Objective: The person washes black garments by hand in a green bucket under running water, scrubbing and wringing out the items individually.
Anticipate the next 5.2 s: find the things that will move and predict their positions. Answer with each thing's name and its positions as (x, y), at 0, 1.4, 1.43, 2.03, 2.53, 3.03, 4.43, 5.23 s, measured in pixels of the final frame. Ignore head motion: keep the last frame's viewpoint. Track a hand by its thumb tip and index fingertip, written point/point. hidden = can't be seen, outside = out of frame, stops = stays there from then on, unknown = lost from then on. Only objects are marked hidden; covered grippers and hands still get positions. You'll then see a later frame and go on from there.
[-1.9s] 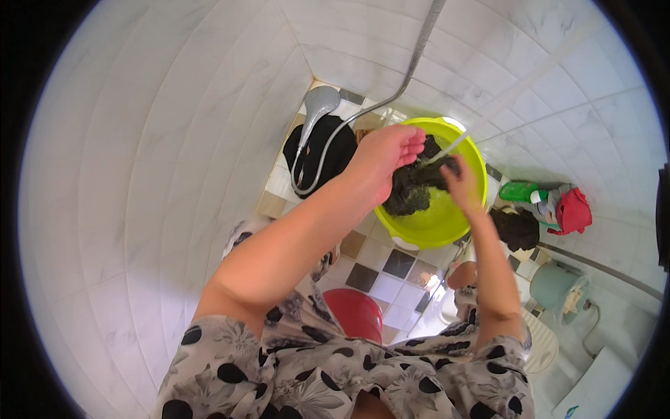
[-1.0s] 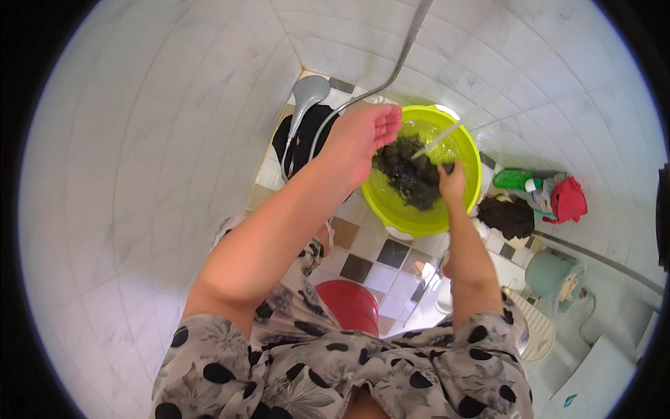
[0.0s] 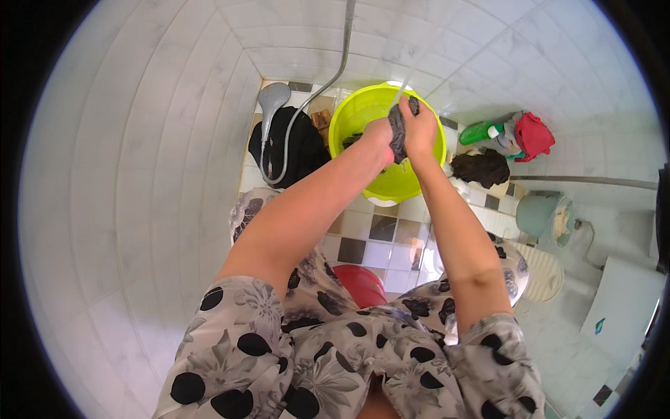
dark brown-black thin garment: (397, 131) (363, 143) (364, 144) (384, 123) (364, 139) (380, 149) (384, 137) (412, 107)
left hand: (386, 110)/(400, 111) (358, 104)/(380, 116) (359, 106)/(380, 117) (372, 92)/(373, 103) (361, 112)/(356, 130) (380, 102)/(384, 106) (359, 101)/(356, 112) (365, 90)/(368, 94)
right hand: (390, 98)/(395, 109) (353, 141)/(362, 138) (347, 145)/(360, 141) (405, 103)/(413, 104) (383, 117)/(388, 116) (401, 151)/(402, 150) (403, 126)/(423, 121) (440, 87)/(434, 69)

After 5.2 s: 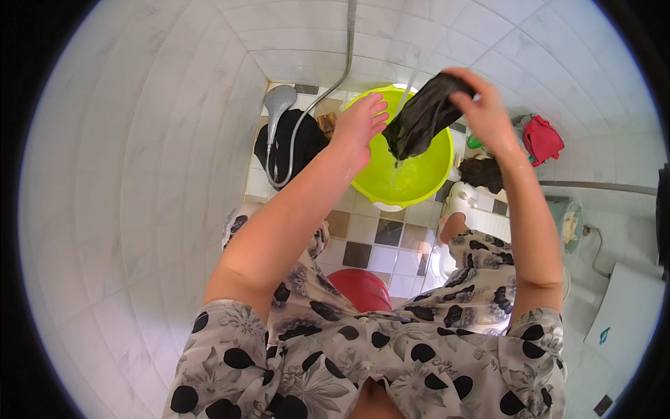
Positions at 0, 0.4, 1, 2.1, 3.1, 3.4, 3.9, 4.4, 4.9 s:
dark brown-black thin garment: (424, 115) (395, 133) (394, 147) (386, 142) (412, 162) (407, 181) (436, 178) (409, 171) (426, 158)
left hand: (376, 96)/(380, 100) (361, 100)/(365, 104) (369, 84)/(389, 94) (402, 132)/(414, 137) (431, 181)/(424, 160) (434, 181)/(429, 182) (429, 164)/(448, 187) (436, 189)/(432, 173) (425, 159)/(444, 174)
right hand: (454, 95)/(448, 77) (416, 131)/(422, 115) (416, 150)/(408, 134) (398, 197)/(390, 177) (413, 128)/(428, 121) (414, 123)/(407, 132) (482, 151)/(438, 123) (411, 137)/(419, 127) (480, 137)/(428, 126)

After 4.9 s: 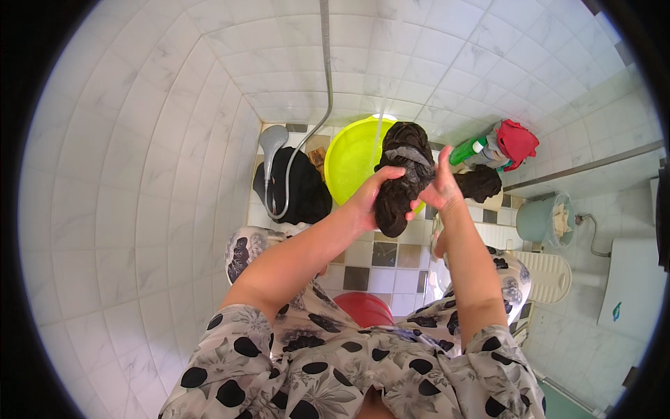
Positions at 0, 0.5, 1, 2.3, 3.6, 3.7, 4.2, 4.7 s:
dark brown-black thin garment: (404, 171) (409, 184) (393, 186) (380, 120) (496, 168) (494, 166) (487, 175) (479, 181)
left hand: (400, 169)/(420, 180) (401, 175)/(427, 188) (420, 182)/(416, 182) (378, 138)/(379, 131) (399, 159)/(404, 163) (392, 166)/(396, 171) (387, 164)/(391, 168) (269, 160)/(269, 164)
right hand: (449, 145)/(405, 145) (421, 164)/(404, 134) (387, 154)/(393, 148) (391, 153)/(384, 151) (494, 186)/(505, 166) (490, 185)/(503, 165) (483, 191)/(496, 178) (364, 200)/(366, 188)

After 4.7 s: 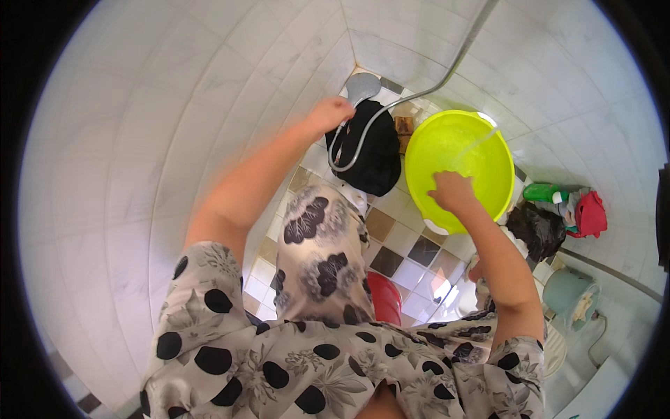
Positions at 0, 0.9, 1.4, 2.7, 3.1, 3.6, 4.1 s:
black trousers with patterned patch: (365, 147) (358, 142) (455, 105) (468, 166) (450, 171) (477, 184) (555, 175)
left hand: (355, 112)/(352, 116) (340, 103)/(341, 105) (330, 69)/(329, 75) (433, 209)/(454, 176) (424, 188)/(425, 183) (470, 171)/(474, 166) (552, 83)/(541, 94)
right hand: (431, 194)/(438, 183) (366, 162)/(369, 151) (546, 85)/(525, 56) (442, 216)/(462, 183) (434, 207)/(443, 194) (488, 185)/(489, 173) (604, 149)/(610, 128)

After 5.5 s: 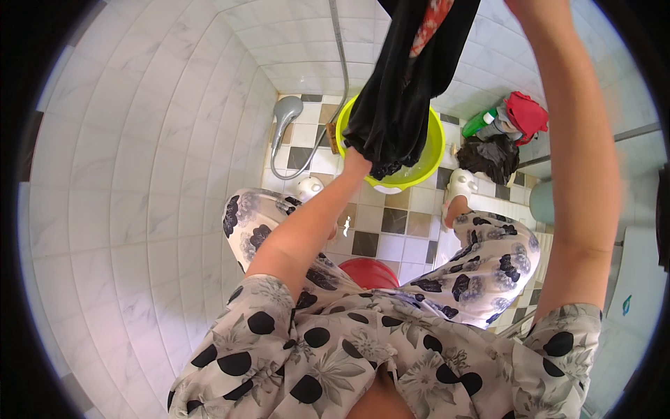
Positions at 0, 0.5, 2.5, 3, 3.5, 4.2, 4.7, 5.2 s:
black trousers with patterned patch: (403, 84) (401, 148) (424, 79) (426, 66) (396, 149) (399, 151) (409, 60) (395, 68)
left hand: (372, 155)/(367, 149) (381, 147)/(378, 134) (317, 10)/(325, 13) outside (376, 165)/(383, 145) (374, 150)/(377, 147) outside outside

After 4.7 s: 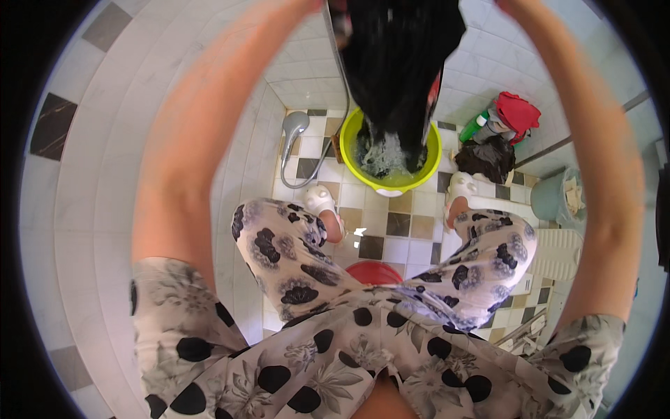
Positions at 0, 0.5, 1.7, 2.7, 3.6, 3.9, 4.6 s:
black trousers with patterned patch: (396, 68) (384, 77) (394, 145) (420, 76) (355, 114) (348, 114) (327, 116)
left hand: outside outside (381, 158)/(382, 150) outside (375, 131)/(372, 115) (355, 124)/(355, 118) (338, 122)/(330, 117)
right hand: outside outside (404, 152)/(404, 148) (400, 126)/(407, 117) (359, 78)/(347, 63) (391, 124)/(391, 104) (424, 131)/(431, 127)

